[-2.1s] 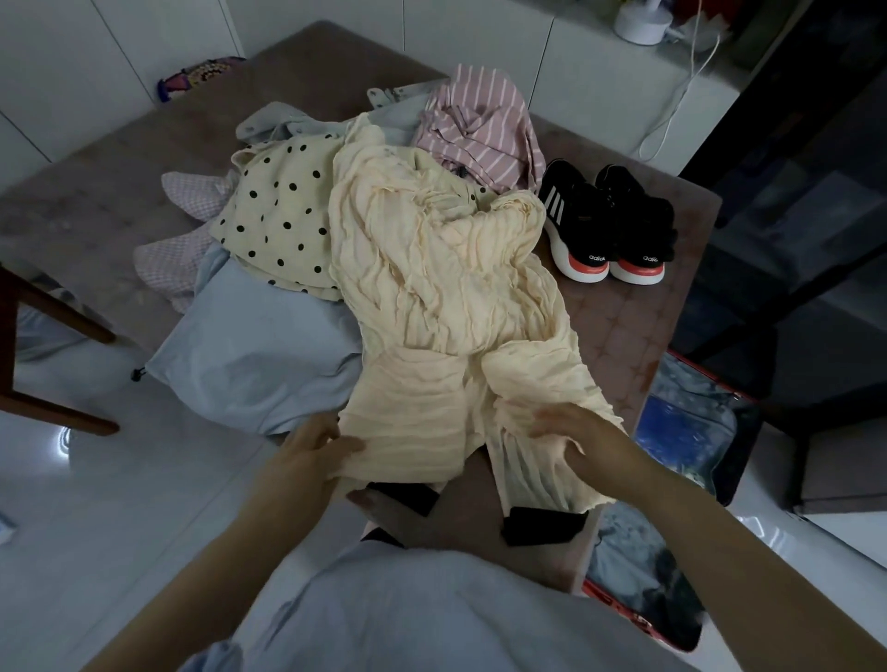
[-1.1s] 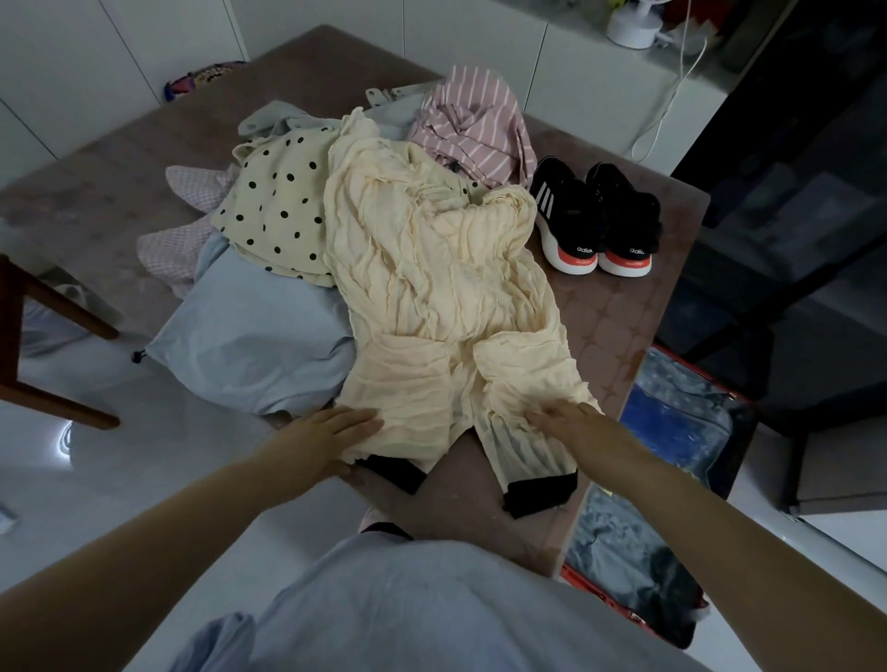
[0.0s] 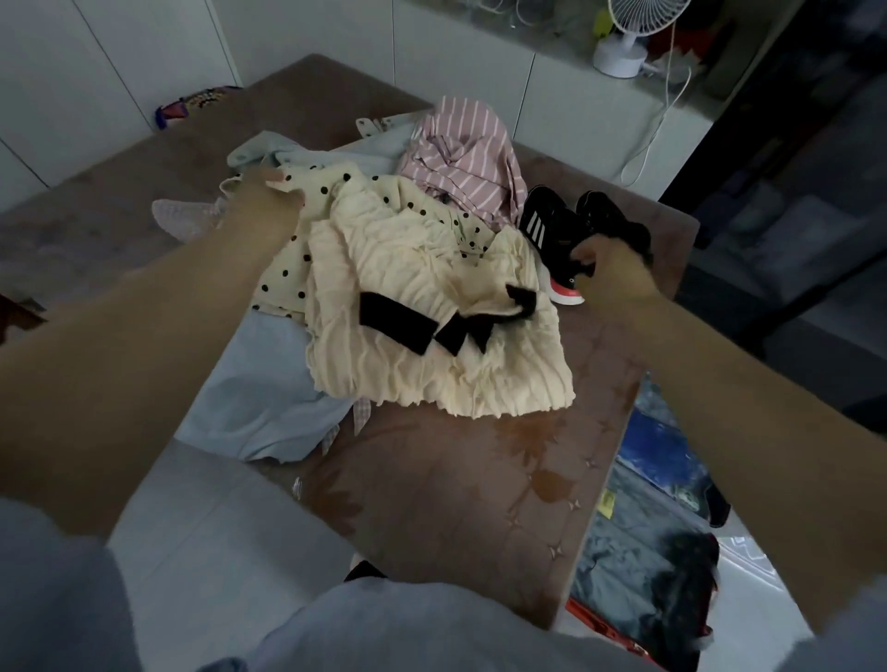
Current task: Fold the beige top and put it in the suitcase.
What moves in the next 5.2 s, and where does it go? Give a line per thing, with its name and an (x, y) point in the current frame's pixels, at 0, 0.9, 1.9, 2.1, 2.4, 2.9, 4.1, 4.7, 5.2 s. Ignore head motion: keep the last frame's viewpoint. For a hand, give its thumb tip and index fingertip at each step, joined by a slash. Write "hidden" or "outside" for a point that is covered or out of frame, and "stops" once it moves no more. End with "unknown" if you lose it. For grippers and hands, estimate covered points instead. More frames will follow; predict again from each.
beige pleated top with black collar: (437, 316) (459, 435) (465, 465) (462, 452) (461, 448) (456, 427) (491, 430) (509, 425) (535, 418)
left hand: (301, 198)/(290, 183) (328, 501)/(385, 451) (393, 366)/(391, 342) (328, 306)/(316, 291) (385, 463)/(403, 419) (357, 306)/(348, 306) (409, 463)/(397, 397) (387, 374)/(413, 364) (546, 308)/(585, 299)
right hand: (576, 291)/(564, 273) (622, 489)/(587, 486) (534, 412)/(532, 388) (547, 423)/(548, 414) (549, 418)/(540, 409) (556, 333)/(550, 312) (399, 474)/(398, 440) (567, 454)/(548, 446) (622, 481)/(665, 445)

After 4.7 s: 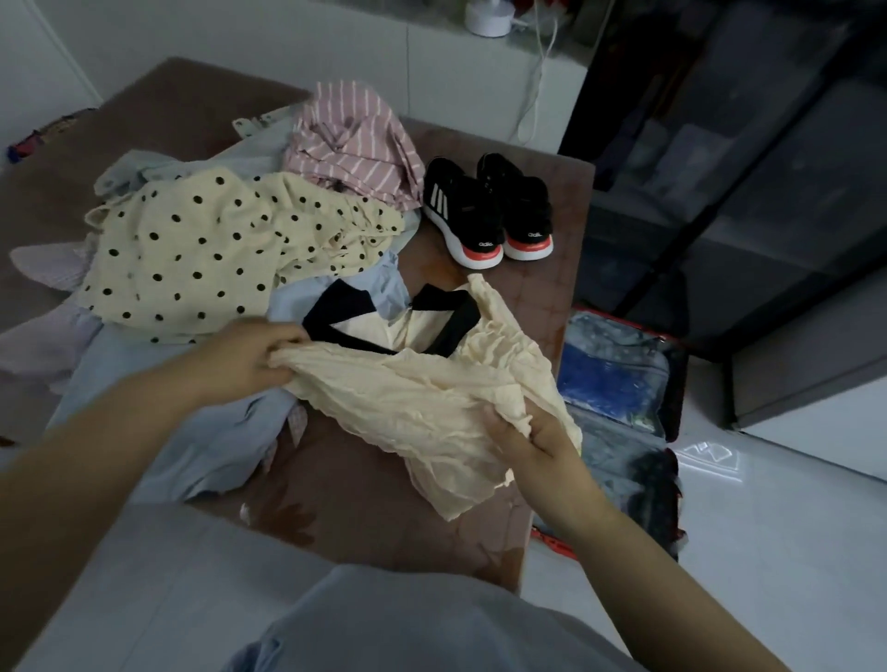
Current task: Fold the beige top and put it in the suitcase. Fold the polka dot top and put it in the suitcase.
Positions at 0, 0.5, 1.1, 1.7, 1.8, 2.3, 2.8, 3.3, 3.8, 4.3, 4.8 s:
beige pleated top with black collar: (437, 395) (464, 393) (463, 374) (446, 413) (451, 414) (448, 432) (576, 474) (662, 493) (601, 467) stops
left hand: (304, 374)/(329, 359) (455, 275)/(492, 258) (454, 478)/(458, 437) (410, 359)/(384, 358) (428, 382)/(383, 375) (436, 407)/(399, 419) (613, 426)/(579, 421) (689, 443)/(667, 446) (607, 447)/(586, 435) (624, 457)/(615, 437) (702, 426)/(663, 392)
right hand: (484, 407)/(463, 405) (558, 421)/(589, 378) (559, 468)/(522, 430) (485, 367)/(506, 343) (481, 383)/(525, 358) (513, 414)/(530, 426) (678, 477)/(666, 480) (763, 465)/(742, 473) (642, 460)/(642, 463) (654, 470)/(657, 458) (692, 426)/(688, 379)

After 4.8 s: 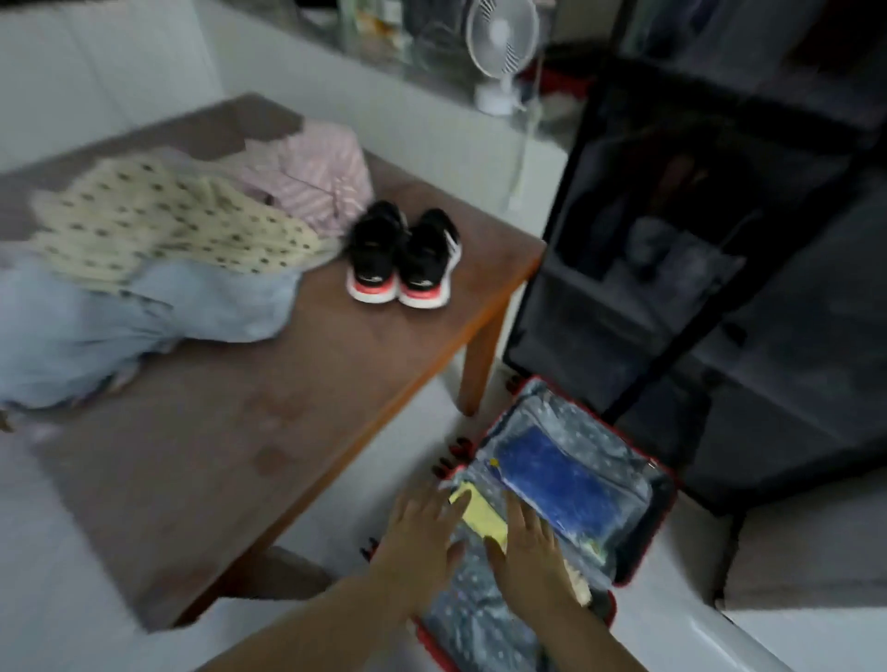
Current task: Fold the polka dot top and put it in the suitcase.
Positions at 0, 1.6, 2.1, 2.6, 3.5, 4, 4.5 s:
cream polka dot top: (166, 222) (19, 165) (20, 168) (32, 283) (64, 283) (76, 268) (23, 212)
left hand: (468, 524)/(464, 477) (112, 192)/(121, 196) unknown
right hand: (483, 527)/(509, 475) (168, 219)/(196, 211) (157, 198)/(189, 201) (254, 358)/(302, 354) (222, 263)/(236, 255) (240, 345)/(237, 341) (192, 333)/(164, 314)

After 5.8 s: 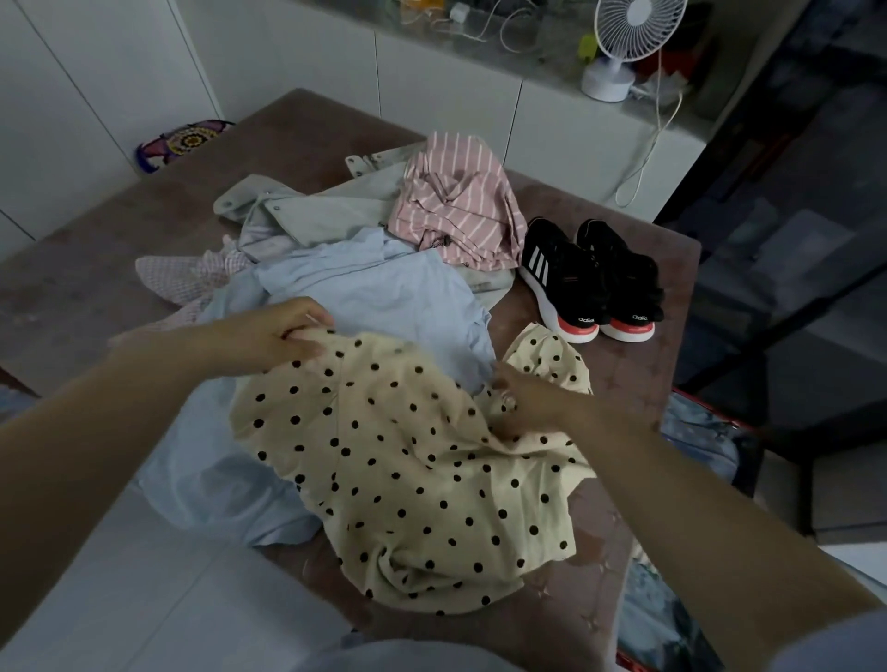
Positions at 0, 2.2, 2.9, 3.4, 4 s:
cream polka dot top: (423, 468) (445, 429) (475, 432) (467, 423) (466, 432)
left hand: (329, 352)/(338, 332) (251, 419)/(242, 408) (356, 474)/(398, 457) (290, 504)/(319, 475) (292, 481)/(331, 459)
right hand: (491, 428)/(485, 375) (550, 634)/(546, 586) (670, 563)/(669, 550) (511, 626)/(484, 561) (593, 627)/(554, 591)

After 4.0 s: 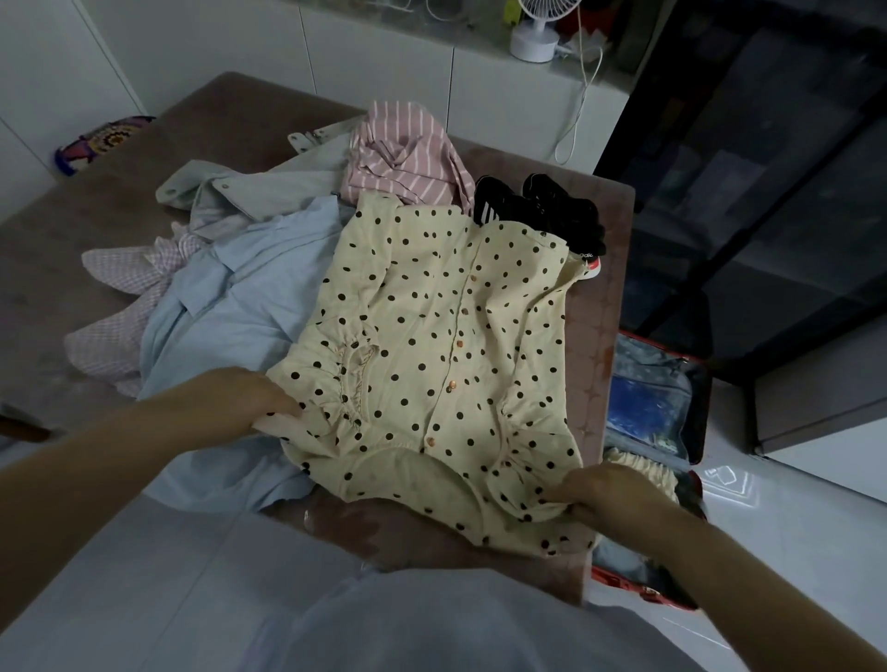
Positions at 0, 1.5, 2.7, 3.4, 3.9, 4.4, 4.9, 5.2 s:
cream polka dot top: (441, 371) (495, 327) (507, 432) (488, 418) (433, 408) (433, 418) (426, 420) (414, 418)
left hand: (281, 439)/(316, 413) (398, 237)/(389, 197) (421, 444)/(428, 401) (423, 395)/(441, 371) (441, 401)/(420, 325) (418, 360)/(410, 329) (412, 372)/(370, 333) (362, 383)/(342, 328)
right hand: (573, 520)/(536, 497) (592, 341)/(598, 306) (666, 511)/(641, 493) (622, 440)/(606, 452) (374, 534)/(376, 523) (523, 423)/(498, 386) (407, 309)/(387, 303) (423, 361)/(427, 359)

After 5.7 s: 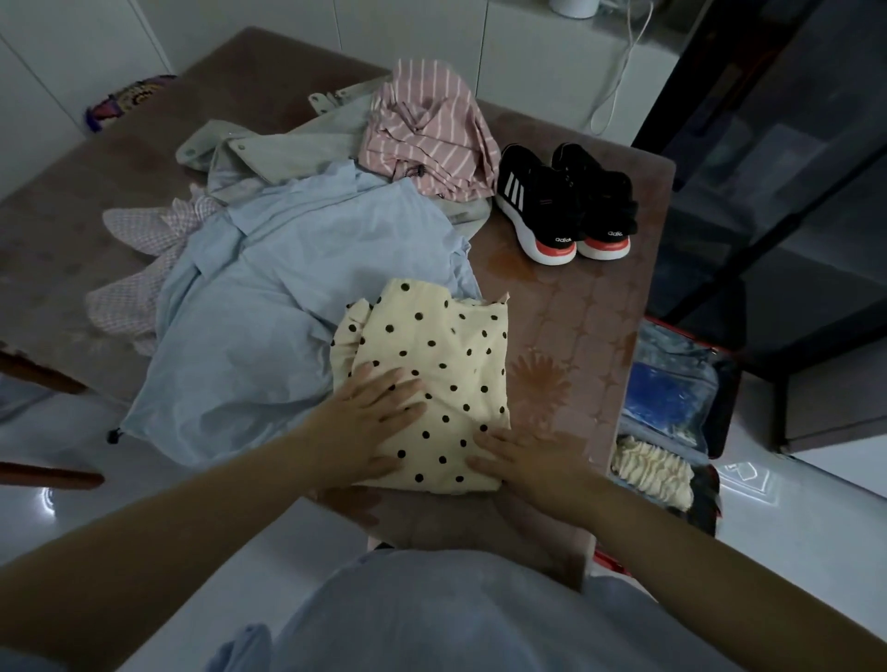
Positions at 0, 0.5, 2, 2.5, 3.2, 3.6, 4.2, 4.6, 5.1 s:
cream polka dot top: (430, 388) (516, 421) (505, 419) (499, 425) (578, 462) (677, 537) (572, 444) (560, 444) (560, 444)
left hand: (404, 458)/(415, 407) (488, 509)/(523, 430) (483, 371)/(469, 369) (468, 373)/(434, 356) (637, 427)/(610, 402) (708, 484)/(676, 474) (581, 432)/(570, 414) (636, 447)/(621, 418) (694, 434)/(634, 376)
right hand: (504, 505)/(476, 469) (610, 568)/(583, 521) (569, 397)/(595, 391) (577, 410)/(608, 423) (708, 484)/(699, 495) (800, 530)/(785, 525) (615, 455)/(619, 454) (669, 470)/(677, 451) (673, 421)/(672, 375)

